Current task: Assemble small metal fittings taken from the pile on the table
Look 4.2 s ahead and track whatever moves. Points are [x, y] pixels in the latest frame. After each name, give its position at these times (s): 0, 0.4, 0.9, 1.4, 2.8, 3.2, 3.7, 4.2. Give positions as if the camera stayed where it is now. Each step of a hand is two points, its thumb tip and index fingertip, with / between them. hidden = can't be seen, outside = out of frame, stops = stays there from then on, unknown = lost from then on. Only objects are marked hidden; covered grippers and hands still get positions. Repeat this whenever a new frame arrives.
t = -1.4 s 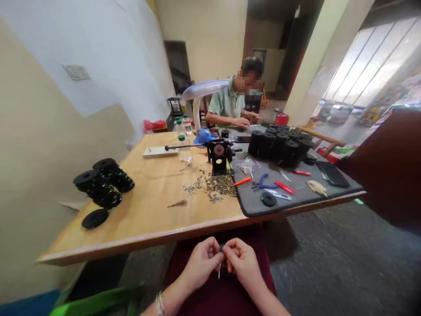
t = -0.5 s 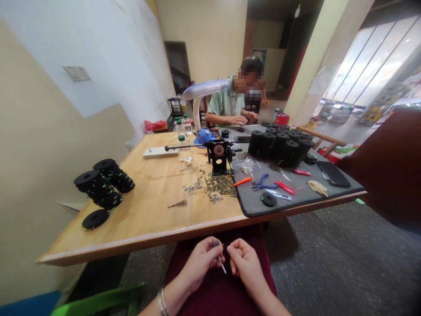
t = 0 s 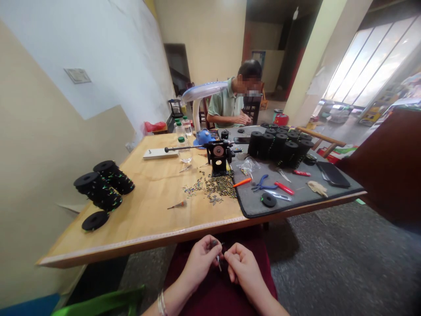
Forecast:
dark bead threader bundle with thin stem: [216, 254] [217, 254] [216, 254] [216, 258] [214, 255] [211, 253] [205, 252] [204, 248]
left hand: [223, 246]/[219, 248] [225, 245]/[219, 249] [225, 245]/[219, 249] [227, 251]/[221, 255] [225, 255]/[225, 258] [223, 247]/[222, 249] [219, 249]/[219, 247] [221, 243]/[217, 250]
right hand: [224, 249]/[228, 259] [224, 249]/[229, 259] [224, 249]/[229, 260] [224, 246]/[227, 254] [228, 246]/[230, 253] [229, 261]/[231, 263] [229, 252]/[232, 260] [228, 248]/[225, 255]

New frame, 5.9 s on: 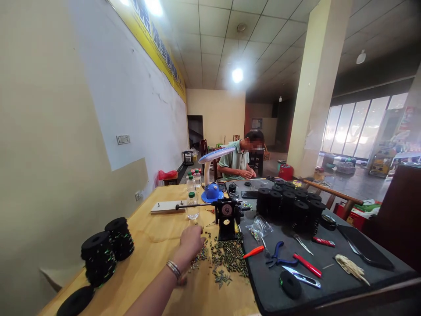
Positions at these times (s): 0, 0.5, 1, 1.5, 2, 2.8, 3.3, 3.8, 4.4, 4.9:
grey bead threader bundle with thin stem: hidden hidden [209, 311] outside outside outside outside outside outside outside
left hand: [203, 238]/[203, 234] [217, 215]/[216, 214] outside outside outside outside outside outside outside outside

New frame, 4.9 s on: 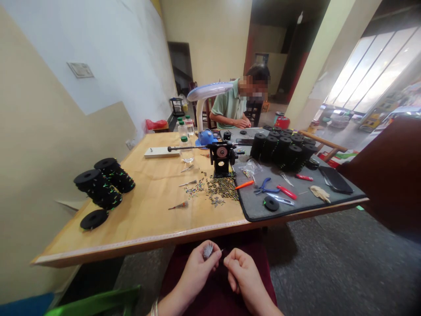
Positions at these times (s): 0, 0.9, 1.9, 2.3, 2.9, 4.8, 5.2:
grey bead threader bundle with thin stem: [208, 251] [208, 251] [211, 257] [211, 258] [205, 260] [178, 192] [178, 194]
thin fishing line with small fittings: [222, 251] [222, 251] [223, 255] [226, 260] hidden hidden [235, 244]
left hand: [223, 251]/[218, 256] [223, 251]/[219, 256] [223, 255]/[220, 261] [225, 261]/[222, 266] [222, 266]/[215, 271] [173, 192]/[179, 190] [236, 241]/[234, 238]
right hand: [224, 256]/[227, 266] [223, 255]/[228, 267] [225, 251]/[227, 261] [230, 247]/[232, 258] [222, 267]/[222, 275] [242, 241]/[240, 247] [240, 242]/[237, 248]

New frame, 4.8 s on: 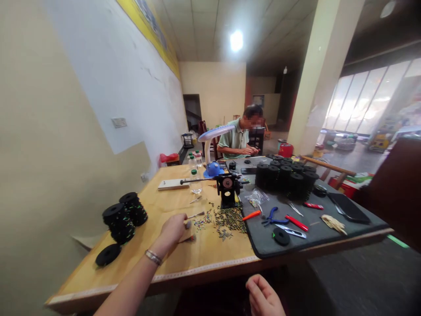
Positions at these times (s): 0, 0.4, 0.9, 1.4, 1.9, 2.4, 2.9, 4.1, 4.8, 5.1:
silver thread snips: [291, 231] [291, 231] [291, 231] [285, 230] [303, 252] [253, 294] [249, 292] [288, 229] [292, 231] [292, 231]
thin fishing line with small fittings: hidden [243, 284] hidden hidden hidden hidden hidden hidden [211, 277] [185, 273]
left hand: [182, 224]/[187, 222] [243, 279]/[242, 277] [245, 279]/[242, 286] [235, 272]/[234, 282] [239, 283]/[234, 294] [245, 295]/[239, 305] [248, 300]/[240, 310] [250, 305]/outside [204, 271]/[207, 278] [167, 276]/[170, 278]
right hand: [250, 281]/[250, 291] [248, 280]/[247, 290] [247, 288]/[245, 299] [297, 235]/[293, 236] [302, 256]/[300, 255] [252, 300]/[256, 304] [247, 297]/[253, 309] [293, 233]/[289, 225] [216, 276]/[220, 287] [203, 271]/[203, 278]

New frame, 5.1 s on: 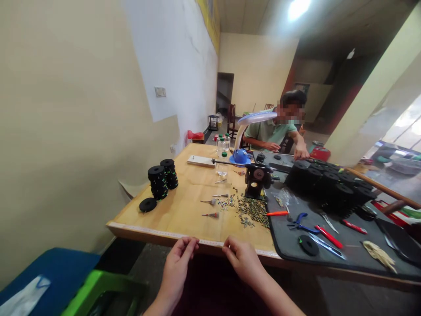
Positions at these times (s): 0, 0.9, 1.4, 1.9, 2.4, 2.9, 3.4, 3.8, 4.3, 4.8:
thin fishing line with small fittings: [210, 245] hidden hidden hidden hidden hidden [221, 245] [231, 248] [236, 248] [240, 246]
left hand: [196, 242]/[197, 243] [189, 264]/[194, 262] [194, 262]/[200, 245] [194, 259]/[200, 241] [196, 257]/[200, 241] [196, 257]/[200, 241] [220, 250]/[223, 242] [231, 246]/[226, 254] [233, 244]/[228, 251] [238, 244]/[230, 249]
right hand: [226, 249]/[225, 254] [204, 238]/[203, 242] [203, 238]/[203, 241] [206, 240]/[206, 244] [228, 243]/[226, 246] [232, 245]/[229, 249] [230, 246]/[229, 249] [238, 251]/[233, 251] [250, 254]/[242, 253] [256, 253]/[246, 250]

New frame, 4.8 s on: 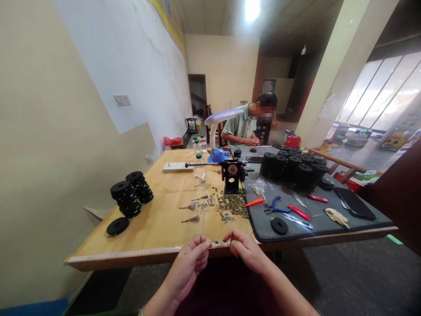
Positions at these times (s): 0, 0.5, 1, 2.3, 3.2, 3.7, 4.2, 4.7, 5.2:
thin fishing line with small fittings: [217, 242] [218, 241] [220, 241] [224, 243] stops
left hand: [211, 241]/[206, 248] [213, 240]/[208, 246] [215, 240]/[211, 247] [221, 242]/[215, 248] [222, 242]/[216, 247] [223, 241]/[216, 247] [222, 241]/[215, 245] [224, 242]/[218, 248] [224, 243]/[217, 249]
right hand: [233, 244]/[225, 244] [233, 244]/[233, 250] [239, 243]/[238, 250] [232, 247]/[228, 249] [232, 249]/[228, 252] [230, 247]/[227, 250] [231, 247]/[227, 251] [229, 246]/[227, 248] [230, 250]/[227, 253]

